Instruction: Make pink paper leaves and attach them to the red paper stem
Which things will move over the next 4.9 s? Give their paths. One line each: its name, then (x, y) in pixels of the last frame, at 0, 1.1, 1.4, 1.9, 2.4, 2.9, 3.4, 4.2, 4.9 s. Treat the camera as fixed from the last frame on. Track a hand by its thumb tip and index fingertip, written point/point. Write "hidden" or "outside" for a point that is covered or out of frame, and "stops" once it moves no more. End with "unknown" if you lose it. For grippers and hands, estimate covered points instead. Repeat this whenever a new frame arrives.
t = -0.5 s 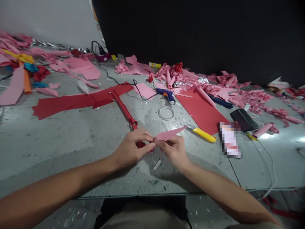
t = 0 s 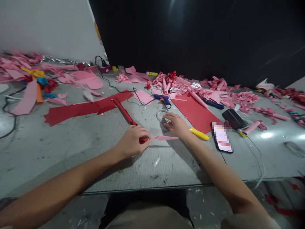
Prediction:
thin roll of tape: (163, 116) (160, 129) (159, 131) (160, 131) (159, 130) (159, 130) (156, 134) (160, 132) (163, 125)
left hand: (150, 140)/(150, 141) (154, 133)/(154, 131) (154, 133)/(155, 131) (154, 134)/(154, 133) (154, 133)/(153, 132) (153, 133)/(153, 132) (154, 128)/(155, 126) (157, 136)/(159, 136) (156, 132)/(154, 135)
right hand: (165, 124)/(161, 120) (169, 136)/(164, 139) (165, 137)/(163, 141) (168, 137)/(165, 142) (166, 137)/(164, 141) (166, 137)/(162, 140) (169, 155)/(159, 144) (159, 135)/(160, 141) (160, 136)/(159, 141)

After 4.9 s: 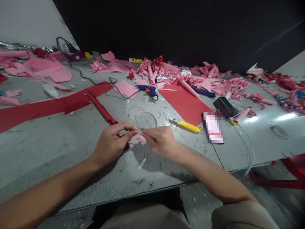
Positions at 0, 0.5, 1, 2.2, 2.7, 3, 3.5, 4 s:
thin roll of tape: (147, 122) (163, 110) (156, 112) stops
left hand: (137, 131)/(137, 134) (113, 109)/(114, 111) (136, 128)/(136, 131) (136, 136)/(135, 140) (132, 136)/(132, 138) (132, 137)/(131, 138) (136, 137)/(135, 138) (136, 138)/(136, 140)
right hand: (144, 134)/(144, 140) (156, 123)/(151, 123) (155, 120)/(152, 115) (146, 136)/(138, 125) (147, 135)/(138, 126) (147, 135)/(138, 126) (141, 137)/(133, 126) (145, 138)/(133, 126)

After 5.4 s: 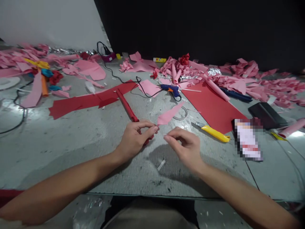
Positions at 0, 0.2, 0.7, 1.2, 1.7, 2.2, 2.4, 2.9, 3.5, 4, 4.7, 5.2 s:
pink paper leaf: (168, 116) (170, 117) (174, 124) (172, 124) (171, 122) (168, 117) (170, 119) (175, 123) (170, 120) (174, 122) stops
left hand: (157, 127)/(158, 132) (158, 130)/(159, 134) (161, 134)/(161, 140) (160, 134)/(160, 139) (159, 132)/(159, 139) (158, 130)/(159, 136) (160, 132)/(161, 138) (162, 135)/(164, 141) (160, 133)/(162, 135) (161, 136)/(165, 137) (162, 137)/(165, 139) (164, 137)/(167, 139)
right hand: (165, 137)/(165, 142) (168, 130)/(172, 128) (173, 125)/(184, 119) (176, 122)/(183, 118) (173, 124)/(179, 117) (164, 131)/(164, 135) (161, 133)/(162, 137) (162, 133)/(167, 141) (161, 135)/(163, 139) (161, 133)/(164, 140) (163, 133)/(166, 138) (163, 133)/(169, 144)

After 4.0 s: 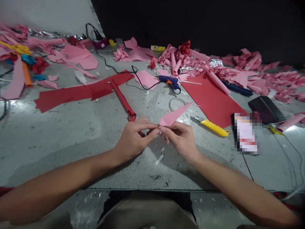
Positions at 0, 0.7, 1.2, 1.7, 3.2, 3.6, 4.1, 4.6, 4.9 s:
pink paper leaf: (173, 116) (175, 117) (174, 117) (177, 121) (174, 119) (173, 120) (174, 118) (175, 119) (172, 116)
right hand: (159, 128)/(162, 134) (161, 127)/(165, 132) (161, 128)/(167, 139) (159, 130)/(164, 136) (161, 132)/(163, 134) stops

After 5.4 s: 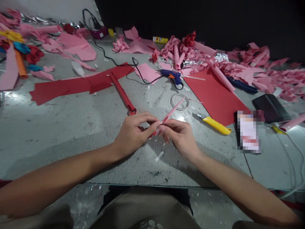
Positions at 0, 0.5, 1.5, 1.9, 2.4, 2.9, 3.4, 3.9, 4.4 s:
pink paper leaf: (172, 111) (175, 113) (176, 113) (168, 109) (168, 110) (164, 112) (163, 113) (166, 114) (164, 113)
left hand: (160, 123)/(161, 126) (160, 124)/(161, 128) (158, 122)/(159, 126) (160, 124)/(160, 128) (160, 125)/(161, 129) stops
right hand: (158, 125)/(159, 129) (156, 129)/(162, 133) (161, 125)/(161, 132) (161, 122)/(162, 127) (161, 124)/(161, 129) (162, 129)/(161, 131) (163, 131)/(164, 132) (161, 127)/(162, 130) (161, 127)/(161, 131)

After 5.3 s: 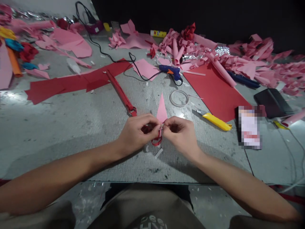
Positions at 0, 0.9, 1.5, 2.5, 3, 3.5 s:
pink paper leaf: (162, 110) (166, 112) (172, 109) (168, 107) (165, 107) (161, 110)
left hand: (161, 126)/(160, 130) (157, 124)/(161, 130) (160, 128)/(158, 133) (159, 124)/(154, 136) (159, 123)/(156, 129) (155, 127)/(158, 127)
right hand: (162, 129)/(164, 131) (162, 126)/(164, 130) (162, 125)/(163, 129) (160, 123)/(161, 126) (160, 123)/(161, 127) (160, 125)/(158, 129)

